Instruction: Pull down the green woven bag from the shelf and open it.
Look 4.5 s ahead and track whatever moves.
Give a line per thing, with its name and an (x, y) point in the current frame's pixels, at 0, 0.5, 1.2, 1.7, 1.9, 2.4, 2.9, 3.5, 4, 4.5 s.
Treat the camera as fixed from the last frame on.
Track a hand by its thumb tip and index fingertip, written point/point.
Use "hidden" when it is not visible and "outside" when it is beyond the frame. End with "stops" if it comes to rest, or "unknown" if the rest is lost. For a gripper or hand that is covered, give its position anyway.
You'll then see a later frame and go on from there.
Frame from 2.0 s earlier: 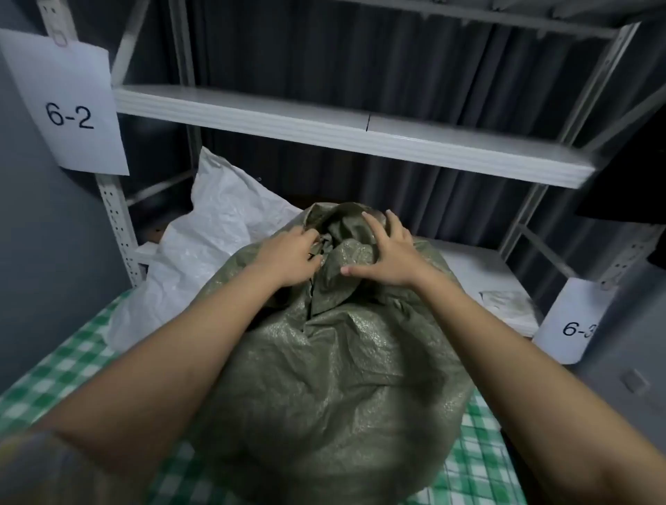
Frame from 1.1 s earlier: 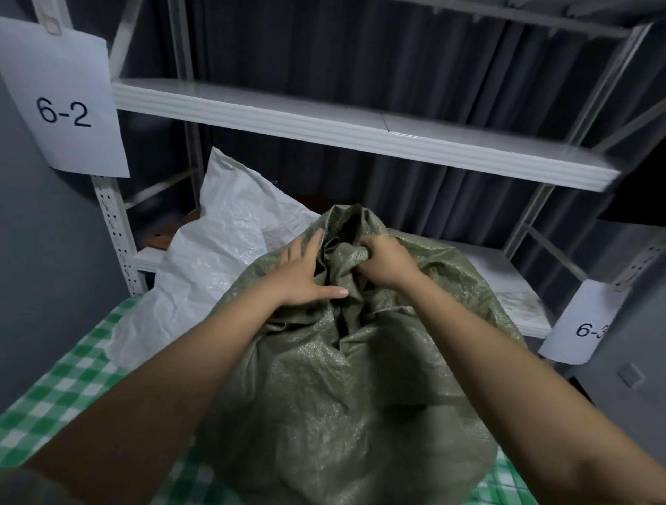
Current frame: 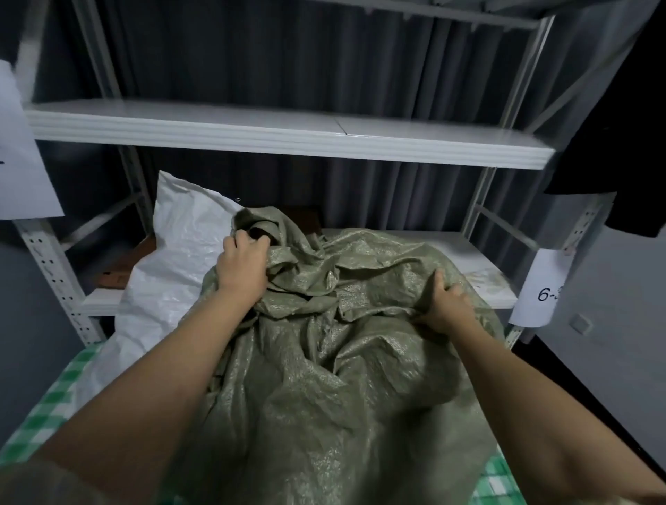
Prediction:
green woven bag: (338, 364) (354, 361) (343, 349) (334, 355) (330, 359) (334, 357) (386, 324) (397, 367) (367, 360) (350, 320)
white woven bag: (166, 281) (166, 281) (166, 281) (166, 281) (166, 281) (166, 281) (166, 281) (166, 281) (166, 281) (166, 308)
left hand: (252, 267)/(260, 244) (344, 255)/(315, 186) (346, 269)/(334, 251) (341, 276)/(342, 265) (338, 280)/(337, 271) (349, 286)/(334, 272) (344, 220)/(337, 211) (356, 310)/(337, 287) (309, 288)/(295, 272) (177, 263)/(145, 233)
right hand: (413, 322)/(441, 269) (414, 260)/(412, 261) (404, 283)/(399, 262) (413, 274)/(416, 306) (409, 290)/(419, 304) (429, 283)/(431, 290) (465, 167)/(467, 179) (412, 277)/(419, 256) (323, 287)/(312, 271) (199, 273)/(242, 257)

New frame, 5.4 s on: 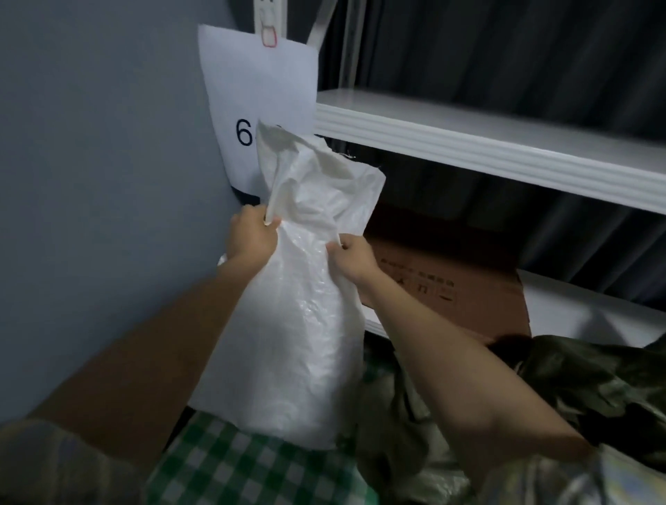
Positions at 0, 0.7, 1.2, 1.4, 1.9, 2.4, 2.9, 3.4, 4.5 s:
green woven bag: (562, 401) (562, 401) outside outside outside outside outside outside outside
white woven bag: (291, 297) (273, 307) (360, 352) stops
left hand: (275, 216)/(272, 226) (380, 267)/(363, 228) outside outside outside (653, 391)/(628, 375) (578, 416)/(563, 393) (610, 467)/(596, 462) (656, 432)/(634, 399)
right hand: (331, 245)/(332, 262) (404, 290)/(409, 262) outside outside outside outside outside outside outside

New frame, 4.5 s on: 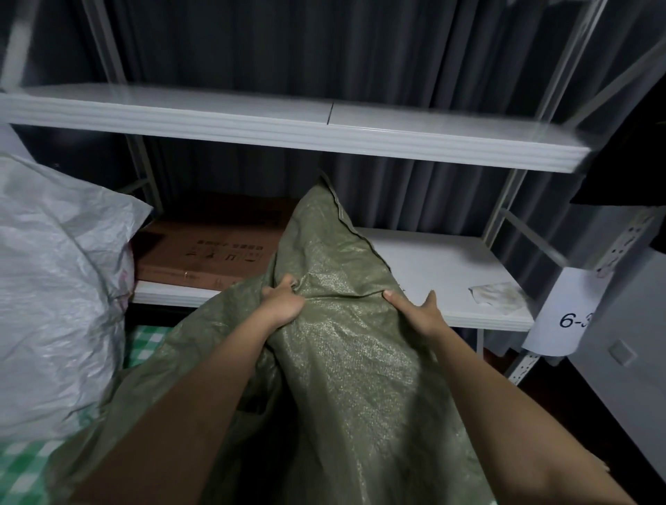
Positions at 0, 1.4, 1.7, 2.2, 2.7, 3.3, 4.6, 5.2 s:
green woven bag: (328, 380) (331, 356) (330, 347) (333, 336) (332, 349) (332, 356) (331, 360) (320, 354)
left hand: (296, 300)/(295, 283) (292, 289)/(248, 252) (292, 282)/(253, 245) (299, 284)/(254, 245) (279, 290)/(268, 276) (273, 297)/(251, 275) (286, 271)/(275, 245) (273, 270)/(279, 258)
right hand: (385, 291)/(431, 292) (364, 176)/(353, 196) (360, 152)/(347, 171) (366, 133)/(350, 151) (357, 165)/(344, 189) (318, 292)/(374, 221) (410, 279)/(409, 279) (313, 341)/(357, 260)

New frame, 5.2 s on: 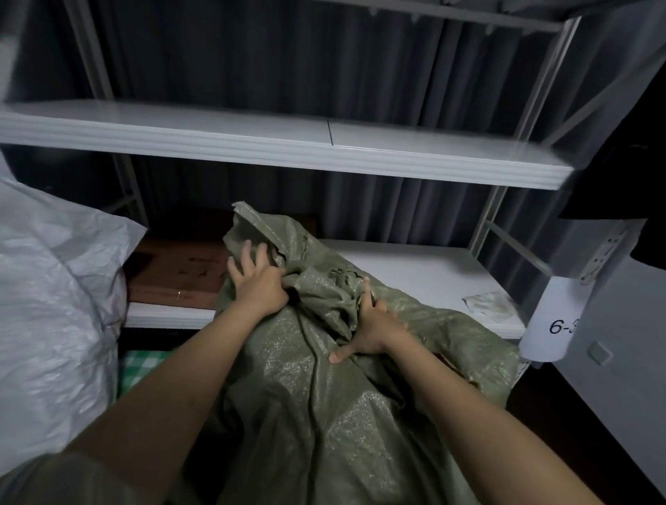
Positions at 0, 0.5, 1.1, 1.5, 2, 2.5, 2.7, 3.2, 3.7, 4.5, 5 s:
green woven bag: (338, 375) (333, 371) (349, 347) (344, 339) (340, 327) (342, 325) (339, 322) (341, 322) (338, 340) (313, 398) (312, 414)
left hand: (284, 290)/(289, 277) (275, 297)/(273, 283) (324, 235)/(325, 225) (320, 224)/(318, 209) (316, 207)/(314, 198) (317, 197)/(315, 190) (314, 189)/(311, 184) (314, 182)/(311, 182) (314, 202)/(299, 191) (290, 259)/(288, 248) (276, 313)/(275, 300)
right hand: (331, 361)/(368, 278) (336, 351)/(356, 311) (395, 224)/(388, 214) (395, 216)/(387, 201) (386, 210)/(381, 188) (394, 216)/(397, 188) (393, 208)/(397, 181) (380, 201)/(387, 176) (364, 219)/(377, 193) (287, 321)/(330, 244) (279, 350)/(309, 309)

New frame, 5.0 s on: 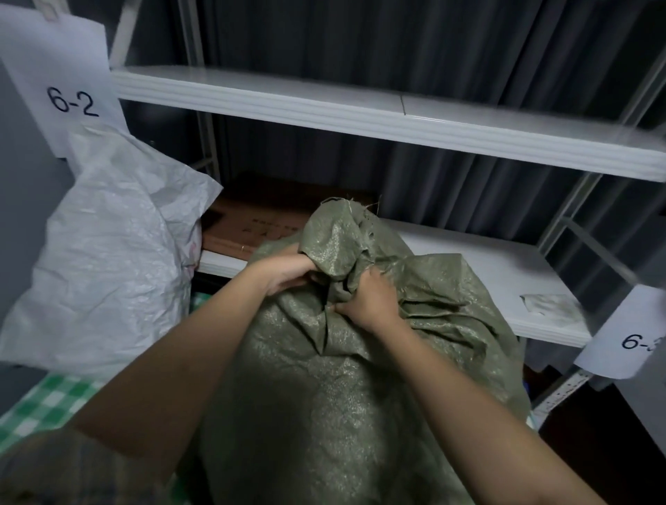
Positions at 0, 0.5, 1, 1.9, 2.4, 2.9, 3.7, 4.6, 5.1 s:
green woven bag: (354, 364) (353, 365) (361, 374) (349, 368) (321, 370) (318, 364) (326, 339) (335, 307) (337, 298)
left hand: (333, 268)/(332, 257) (305, 274)/(282, 220) (335, 310)/(331, 274) (334, 307)/(331, 268) (259, 301)/(229, 297) (251, 304)/(254, 317) (255, 264)/(258, 275) (283, 233)/(286, 247) (295, 213)/(304, 225)
right hand: (329, 304)/(361, 272) (351, 302)/(356, 305) (344, 308)/(351, 306) (337, 323)/(360, 306) (348, 321)/(367, 308) (357, 321)/(368, 321) (361, 248)/(364, 253) (382, 204)/(388, 197) (389, 199)/(398, 197)

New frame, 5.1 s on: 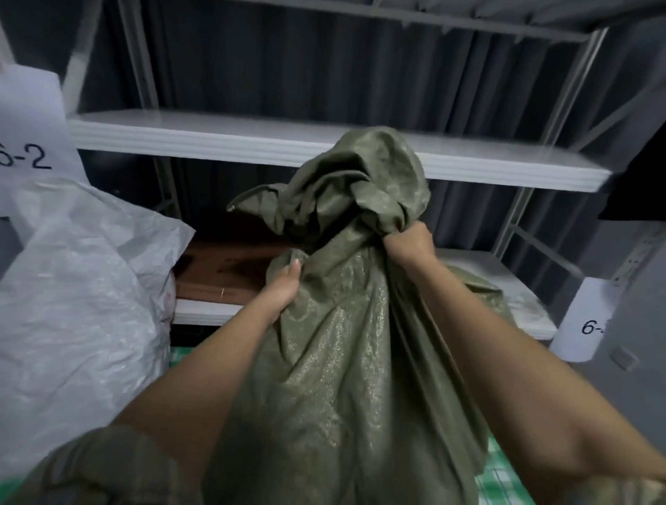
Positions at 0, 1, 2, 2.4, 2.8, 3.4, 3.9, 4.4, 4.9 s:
green woven bag: (349, 333) (341, 353) (346, 381) (351, 382) (352, 386) (353, 381) (359, 396) (350, 377) (345, 377)
left hand: (294, 253)/(300, 262) (274, 253)/(277, 262) (306, 286)/(283, 270) (287, 295)/(272, 281) (276, 315)/(264, 304) (366, 326)/(352, 264) (337, 281)/(343, 261) (340, 254)/(333, 232) (322, 249)/(314, 237)
right hand: (390, 231)/(394, 227) (356, 274)/(387, 242) (331, 341)/(337, 292) (400, 349)/(421, 287) (416, 357)/(442, 316) (406, 299)/(396, 288) (396, 293)/(396, 281) (427, 266)/(404, 254) (404, 259)/(386, 257)

